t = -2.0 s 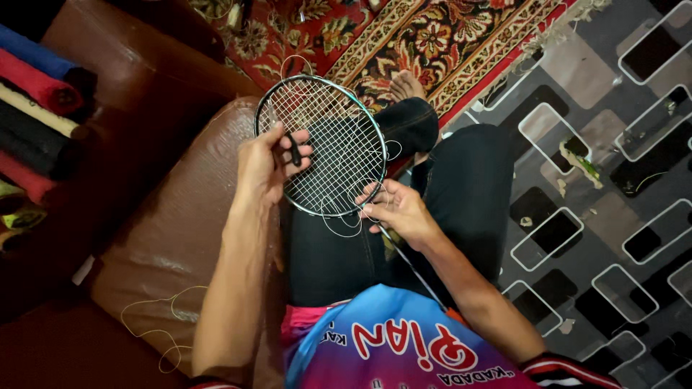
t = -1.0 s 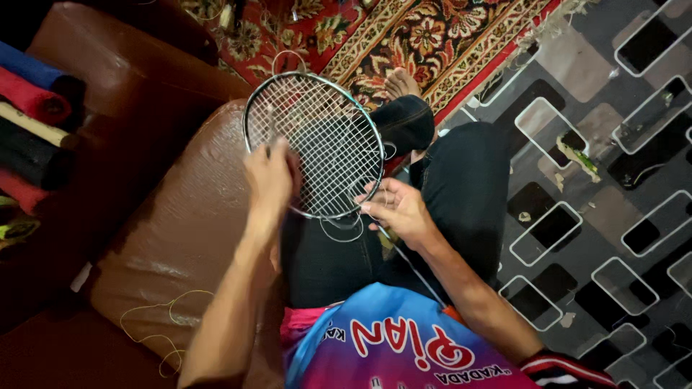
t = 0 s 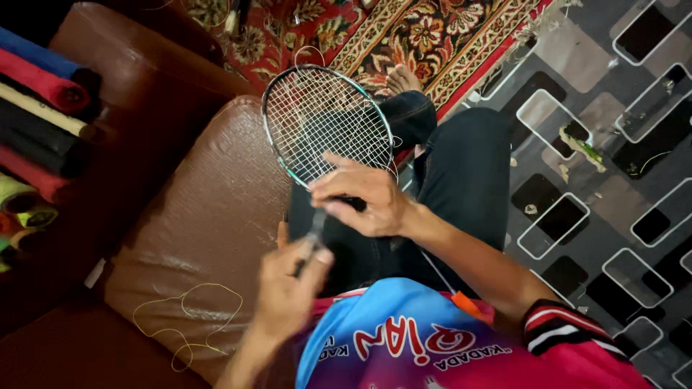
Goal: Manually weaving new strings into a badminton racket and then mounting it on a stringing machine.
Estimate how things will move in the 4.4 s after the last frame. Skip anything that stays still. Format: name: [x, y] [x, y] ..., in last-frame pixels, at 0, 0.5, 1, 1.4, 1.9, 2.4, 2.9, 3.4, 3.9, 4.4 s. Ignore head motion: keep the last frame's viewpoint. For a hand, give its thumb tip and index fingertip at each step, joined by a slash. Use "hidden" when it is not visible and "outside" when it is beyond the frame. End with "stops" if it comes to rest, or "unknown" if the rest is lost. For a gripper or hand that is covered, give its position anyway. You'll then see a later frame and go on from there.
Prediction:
badminton racket: [329, 134] [327, 182] [324, 181] [326, 181] [325, 183] [350, 173] [350, 172] [352, 171] [348, 175] [347, 170]
black-handled pliers: [315, 233] [259, 216] [215, 203] stops
white racket string: [319, 198] [308, 194] [329, 174] [329, 177] [332, 177] [332, 173] [347, 167] [341, 170] [333, 167] [334, 165]
left hand: [329, 249]/[315, 277] [252, 199]/[227, 191] [332, 188]/[329, 168] [321, 185]/[312, 158] [318, 185]/[308, 154] [316, 173]/[320, 165] [331, 166]/[334, 166] [312, 158]/[315, 158] [323, 172]/[327, 174] [332, 174]/[336, 178]
right hand: [332, 194]/[323, 184] [321, 190]/[315, 190] [334, 169]/[332, 173] [336, 170]/[335, 175] [337, 169]/[337, 176] [342, 173]/[342, 183] [362, 170]/[357, 176] [356, 181]/[354, 186] [344, 172]/[342, 176] [340, 166]/[332, 163]

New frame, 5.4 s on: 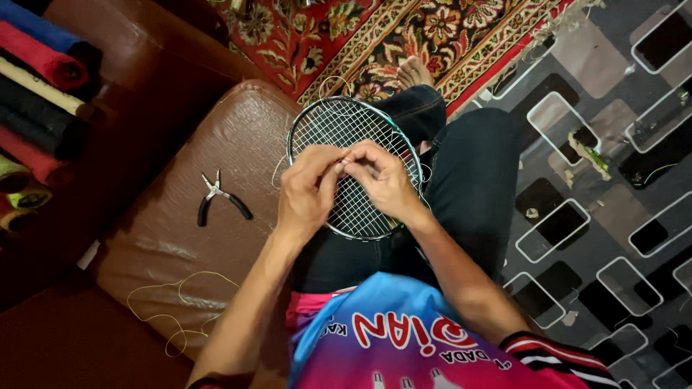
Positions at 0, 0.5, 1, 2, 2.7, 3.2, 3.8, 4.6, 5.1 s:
left hand: [340, 162]/[346, 150] [339, 165]/[342, 166] [336, 162]/[337, 163] [344, 163]/[351, 160] [339, 171]/[340, 168] [344, 165]/[332, 169] [347, 160]/[336, 168] [335, 160]/[345, 162] [332, 175]/[335, 178]
right hand: [347, 163]/[343, 161] [346, 165]/[342, 163] [349, 162]/[351, 155] [356, 157]/[350, 164] [350, 170]/[349, 159] [353, 162]/[344, 159] [362, 156]/[353, 156] [356, 168]/[350, 163] [348, 177]/[344, 176]

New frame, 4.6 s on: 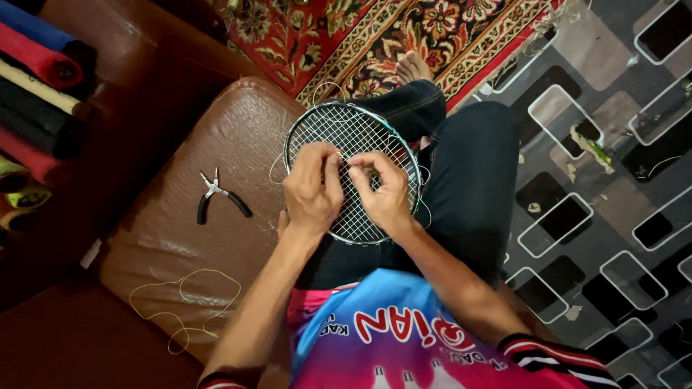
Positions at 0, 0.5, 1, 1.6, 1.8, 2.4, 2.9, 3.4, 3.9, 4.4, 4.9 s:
badminton racket: [353, 173] [354, 169] [353, 170] [370, 137] [368, 139] [368, 139] [369, 139] [367, 144] [368, 141] [367, 141] [363, 144]
black-handled pliers: [215, 190] [215, 190] [215, 190] [215, 190] [215, 190] [215, 190] [215, 190] [221, 190] [330, 202] [333, 216] [305, 211]
white racket string: [344, 160] [340, 169] [332, 178] [362, 168] [362, 170] [350, 174] [362, 176] [360, 175] [350, 182] [350, 191] [358, 164]
left hand: [333, 155]/[343, 157] [330, 170]/[333, 174] [323, 179]/[325, 181] [314, 140]/[301, 116] [336, 149]/[338, 132] [350, 174]/[348, 175] [289, 174]/[263, 169] [233, 205]/[226, 202] [337, 213]/[318, 222] [345, 210]/[339, 239] [328, 192]/[352, 212]
right hand: [355, 163]/[349, 158] [346, 172]/[343, 171] [336, 179]/[331, 180] [371, 181]/[367, 182] [369, 173]/[366, 171] [359, 175]/[354, 173] [365, 179]/[363, 178] [363, 179]/[360, 176] [353, 186]/[350, 184] [346, 190]/[362, 194] [357, 185]/[394, 206]

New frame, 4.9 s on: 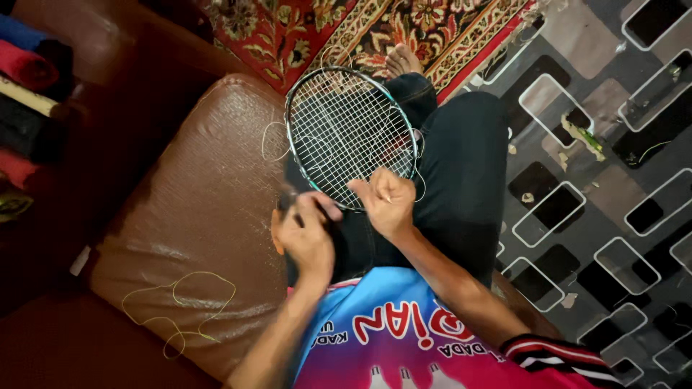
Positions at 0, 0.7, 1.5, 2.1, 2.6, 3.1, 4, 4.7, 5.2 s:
badminton racket: [351, 138] [369, 118] [355, 129] [353, 130] [354, 126] [325, 153] [332, 146] stops
black-handled pliers: [294, 209] [261, 168] [311, 118] [303, 117] [417, 262] [360, 249] [316, 202] [331, 196] [223, 187]
white racket string: [347, 159] [344, 147] [339, 112] [341, 116] [418, 212] [374, 213] [343, 166] [343, 161] [319, 188]
left hand: [317, 188]/[342, 208] [277, 161]/[304, 170] [313, 109]/[330, 131] [313, 120]/[325, 148] [418, 279]/[401, 286] [367, 256]/[342, 276] [327, 214]/[324, 235] [346, 205]/[354, 233] [247, 188]/[249, 202]
right hand: [347, 180]/[385, 200] [394, 198]/[400, 184] [400, 188]/[396, 177] [400, 187]/[397, 177] [396, 179]/[395, 177] [356, 186]/[370, 158] [349, 161]/[344, 163] [350, 162]/[347, 160] [321, 184]/[320, 189]

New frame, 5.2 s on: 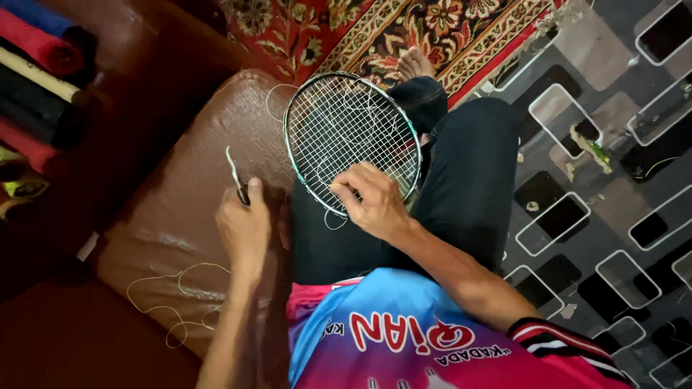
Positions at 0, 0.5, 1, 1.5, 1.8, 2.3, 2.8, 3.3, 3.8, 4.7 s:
black-handled pliers: [237, 179] [256, 198] stops
white racket string: [333, 185] [344, 164] [329, 151] [330, 147] [326, 149] [323, 144] [334, 148] [330, 144] [329, 144] [337, 144]
left hand: [261, 182]/[261, 195] [327, 163]/[334, 160] [317, 148]/[323, 152] [330, 159]/[335, 161] [313, 148]/[321, 151] [307, 143]/[311, 147] [322, 148]/[327, 147] [330, 154]/[331, 156] [326, 148]/[330, 158] [330, 144]/[333, 145]
right hand: [335, 181]/[334, 185] [350, 159]/[348, 171] [337, 154]/[329, 149] [332, 148]/[326, 141] [329, 150]/[325, 151] [336, 145]/[329, 146] [345, 139]/[340, 148] [335, 146]/[327, 142] [335, 146]/[328, 143] [342, 142]/[336, 149]

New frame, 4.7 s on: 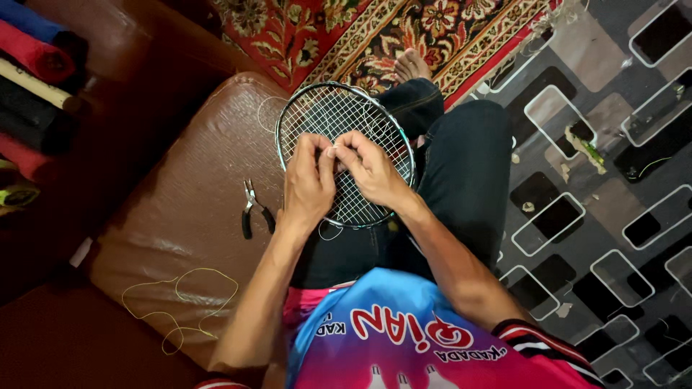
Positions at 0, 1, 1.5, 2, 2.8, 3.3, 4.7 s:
white racket string: [333, 147] [330, 150] [338, 156] [341, 154] [336, 154] [337, 154] [333, 179]
left hand: [327, 147]/[330, 149] [325, 154]/[324, 160] [331, 156]/[332, 160] [339, 156]/[340, 155] [333, 159]/[336, 155] [334, 161]/[322, 150] [325, 179]/[326, 180]
right hand: [338, 146]/[332, 152] [333, 148]/[332, 139] [345, 151]/[333, 153] [346, 152]/[336, 154] [342, 152]/[337, 156] [343, 153]/[340, 147] [336, 178]/[336, 182]

